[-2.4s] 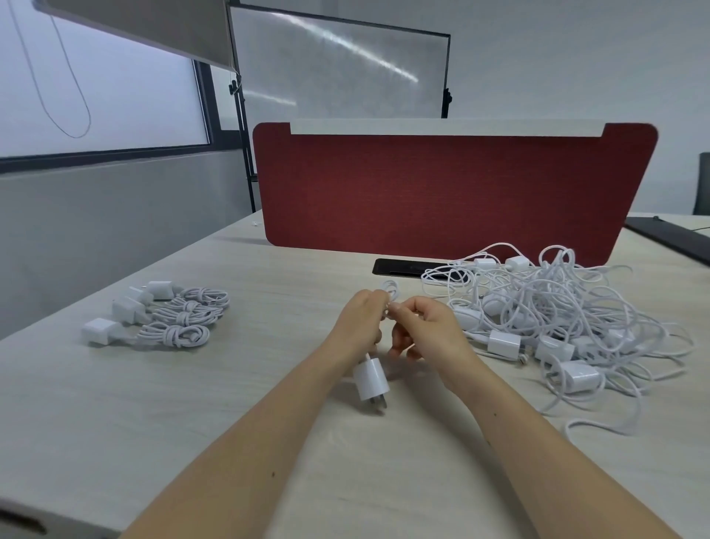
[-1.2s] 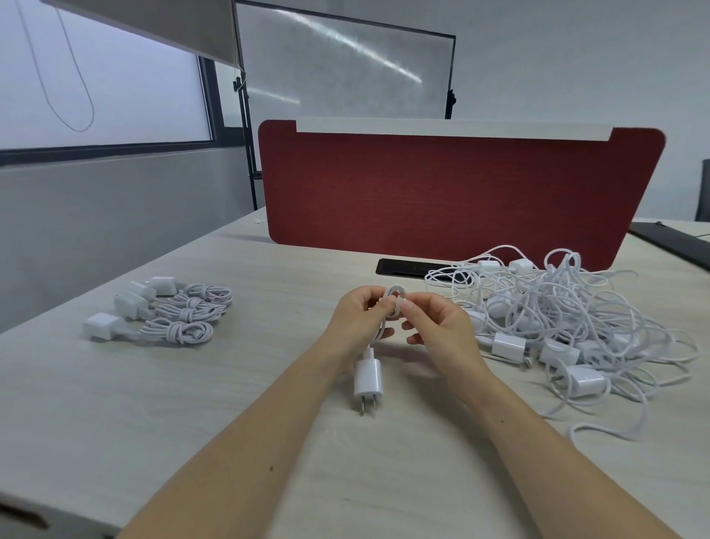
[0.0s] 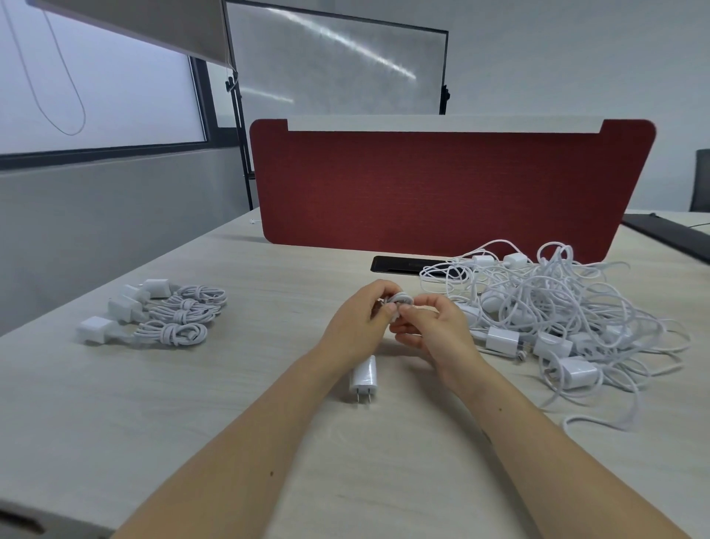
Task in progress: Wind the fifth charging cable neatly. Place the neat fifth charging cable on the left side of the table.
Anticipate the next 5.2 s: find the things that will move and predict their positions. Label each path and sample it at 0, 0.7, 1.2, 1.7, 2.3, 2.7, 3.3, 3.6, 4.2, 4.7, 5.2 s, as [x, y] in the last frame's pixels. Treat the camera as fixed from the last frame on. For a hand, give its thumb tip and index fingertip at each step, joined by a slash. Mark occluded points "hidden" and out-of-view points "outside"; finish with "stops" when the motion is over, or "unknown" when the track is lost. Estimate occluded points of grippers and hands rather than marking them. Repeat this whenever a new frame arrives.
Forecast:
white charger with bundled cable: [377, 339] [379, 339] [374, 337] [378, 352] [371, 321] [271, 367] [131, 351] [139, 335] [160, 319] [150, 318] [150, 318]
left hand: [393, 304]/[404, 299] [403, 318]/[409, 299] [391, 294]/[391, 302] [414, 317]/[399, 310] [371, 326]/[370, 314] [279, 380]/[282, 357] [133, 363]/[142, 326] [129, 343]/[152, 301] [153, 326]/[169, 287] [346, 338]/[359, 314] [450, 337]/[450, 313]
right hand: [399, 306]/[404, 302] [405, 307]/[405, 308] [400, 300]/[397, 304] [405, 295]/[403, 315] [383, 314]/[385, 317] [294, 367]/[304, 365] [150, 364]/[166, 356] [165, 346]/[171, 337] [195, 324]/[184, 314] [406, 307]/[402, 327] [494, 348]/[488, 329]

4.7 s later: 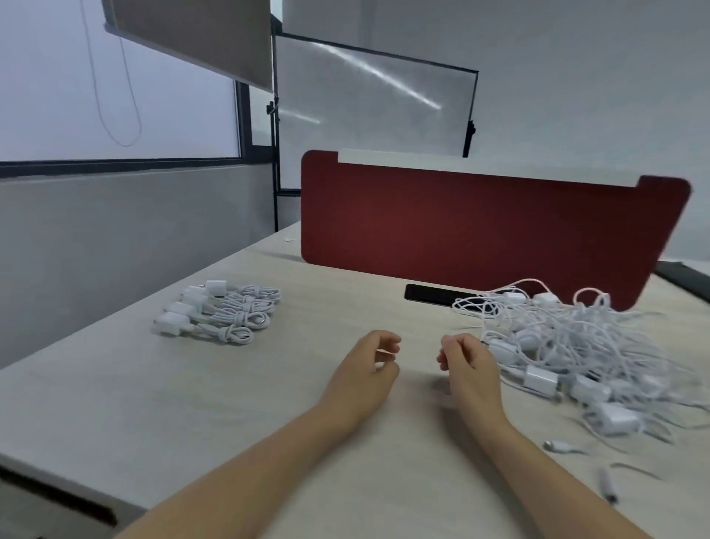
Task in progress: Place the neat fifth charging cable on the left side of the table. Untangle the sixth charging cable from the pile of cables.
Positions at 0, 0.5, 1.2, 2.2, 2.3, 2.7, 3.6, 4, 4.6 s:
white charger with long cable: [540, 381] [530, 375] [470, 367] [417, 363] [411, 358] [416, 368] [398, 353] [420, 372] [447, 371]
left hand: [387, 365]/[401, 343] [483, 371]/[483, 347] [438, 322]/[443, 330] [413, 310]/[406, 317] [396, 310]/[392, 316] [415, 307]/[413, 319] [376, 308]/[383, 314] [439, 322]/[435, 335] [462, 337]/[463, 348]
right hand: [446, 340]/[442, 358] [527, 385]/[521, 366] [461, 382]/[466, 345] [473, 336]/[469, 348] [480, 340]/[476, 349] [478, 326]/[471, 327] [474, 348]/[471, 351] [491, 339]/[484, 326] [475, 340]/[458, 334]

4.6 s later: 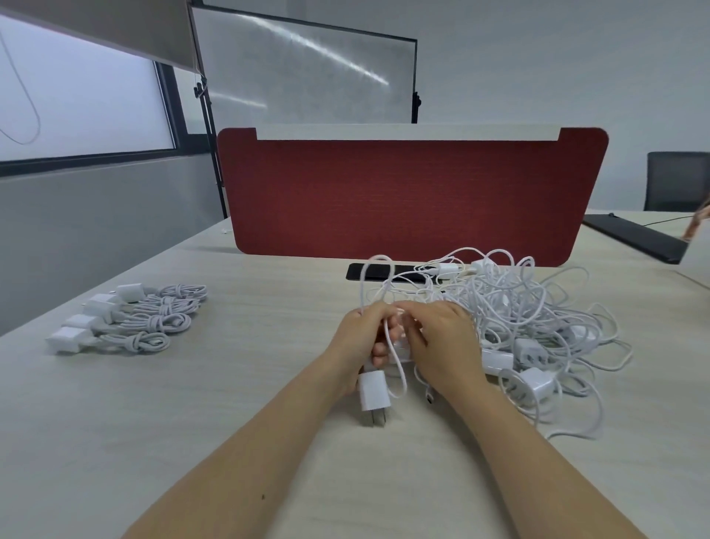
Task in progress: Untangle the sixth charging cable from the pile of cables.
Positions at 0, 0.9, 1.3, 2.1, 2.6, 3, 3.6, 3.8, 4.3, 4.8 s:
white charger with long cable: [379, 350] [384, 356] [353, 326] [373, 337] [321, 311] [371, 333] [348, 322] [319, 314] [376, 345] [333, 309]
left hand: [394, 313]/[393, 324] [411, 314]/[407, 333] [339, 282]/[327, 298] [393, 300]/[391, 311] [306, 273]/[298, 293] [393, 292]/[394, 296] [338, 279]/[345, 303] [302, 282]/[293, 303] [399, 315]/[403, 312] [328, 272]/[331, 294]
right hand: [410, 314]/[395, 309] [411, 312]/[394, 301] [423, 304]/[418, 297] [398, 313]/[395, 324] [429, 304]/[430, 314] [400, 309]/[399, 322] [420, 315]/[414, 312] [423, 314]/[420, 313] [401, 313]/[405, 334] [421, 307]/[417, 308]

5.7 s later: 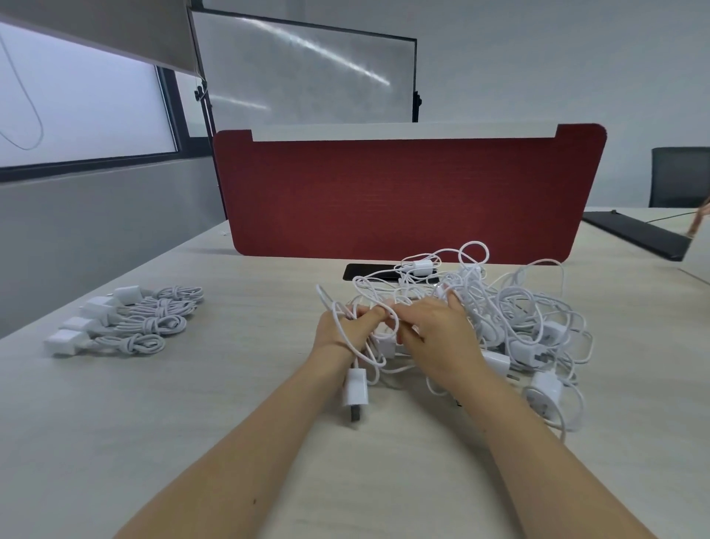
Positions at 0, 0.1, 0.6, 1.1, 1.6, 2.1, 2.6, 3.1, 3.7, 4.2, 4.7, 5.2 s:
white charger with long cable: [358, 347] [357, 345] [351, 350] [360, 343] [370, 350] [345, 366] [344, 353] [352, 369] [350, 360] [335, 351] [331, 364] [342, 379]
left hand: [383, 307]/[376, 323] [378, 309]/[370, 323] [372, 323]/[363, 325] [343, 307]/[343, 330] [360, 302]/[363, 327] [355, 295]/[362, 316] [298, 294]/[315, 297] [350, 309]/[364, 332] [344, 294]/[369, 312] [291, 293]/[310, 303] [321, 297]/[327, 314] [378, 296]/[375, 352]
right hand: [398, 319]/[381, 309] [395, 321]/[376, 309] [442, 307]/[433, 304] [384, 335]/[366, 323] [432, 319]/[426, 305] [377, 333]/[365, 304] [373, 349]/[379, 361] [380, 315]/[377, 326] [384, 327]/[378, 327] [362, 345]/[385, 364] [385, 313]/[387, 331] [380, 310]/[382, 320]

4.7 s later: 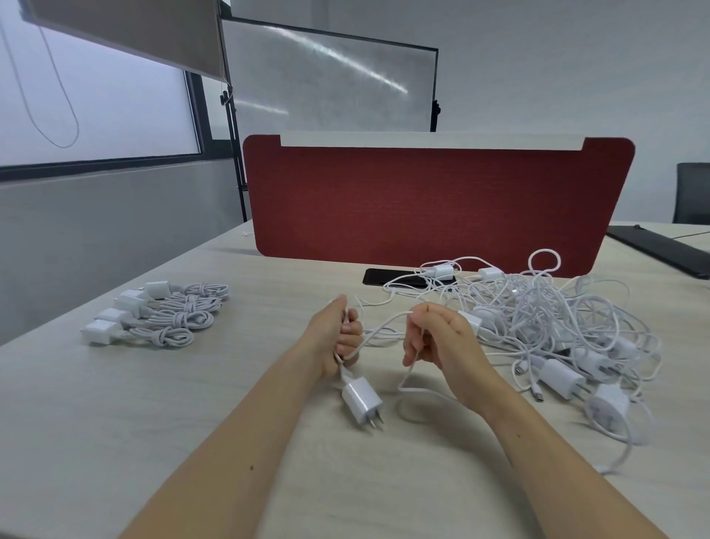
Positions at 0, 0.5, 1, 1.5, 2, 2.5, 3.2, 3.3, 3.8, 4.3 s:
white charger with long cable: [355, 366] [365, 381] [362, 372] [358, 351] [346, 357] [365, 373] [370, 346] [364, 341] [348, 352] [364, 373]
left hand: [345, 300]/[351, 316] [404, 301]/[400, 356] [382, 303]/[394, 340] [319, 294]/[344, 305] [342, 288]/[348, 322] [408, 302]/[399, 357] [346, 275]/[384, 282] [335, 275]/[372, 286] [298, 286]/[320, 304] [396, 303]/[393, 349]
right hand: [410, 318]/[413, 336] [405, 315]/[406, 325] [400, 348]/[381, 335] [390, 351]/[375, 351] [389, 336]/[399, 347] [410, 317]/[410, 321] [417, 314]/[399, 315] [402, 326]/[388, 333] [394, 346]/[415, 362] [400, 314]/[406, 326]

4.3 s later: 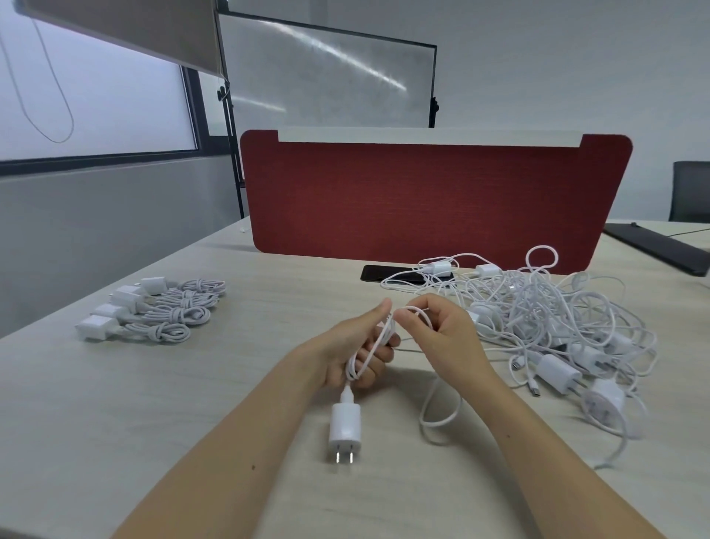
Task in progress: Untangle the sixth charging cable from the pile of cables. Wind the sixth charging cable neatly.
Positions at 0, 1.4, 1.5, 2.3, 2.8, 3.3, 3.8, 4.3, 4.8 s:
white charger with long cable: [362, 368] [345, 344] [348, 347] [351, 373] [356, 377] [359, 375] [351, 372] [347, 362] [348, 357]
left hand: [394, 299]/[391, 344] [340, 282]/[344, 300] [350, 291]/[352, 306] [412, 349]/[399, 361] [421, 346]/[420, 374] [430, 333]/[416, 362] [414, 335]/[401, 365] [400, 316]/[391, 339] [400, 310]/[388, 331]
right hand: [398, 310]/[403, 321] [400, 358]/[380, 354] [397, 341]/[380, 353] [428, 292]/[418, 287] [415, 321]/[396, 301] [413, 312]/[386, 317] [409, 338]/[399, 335] [420, 323]/[412, 332] [426, 309]/[421, 315]

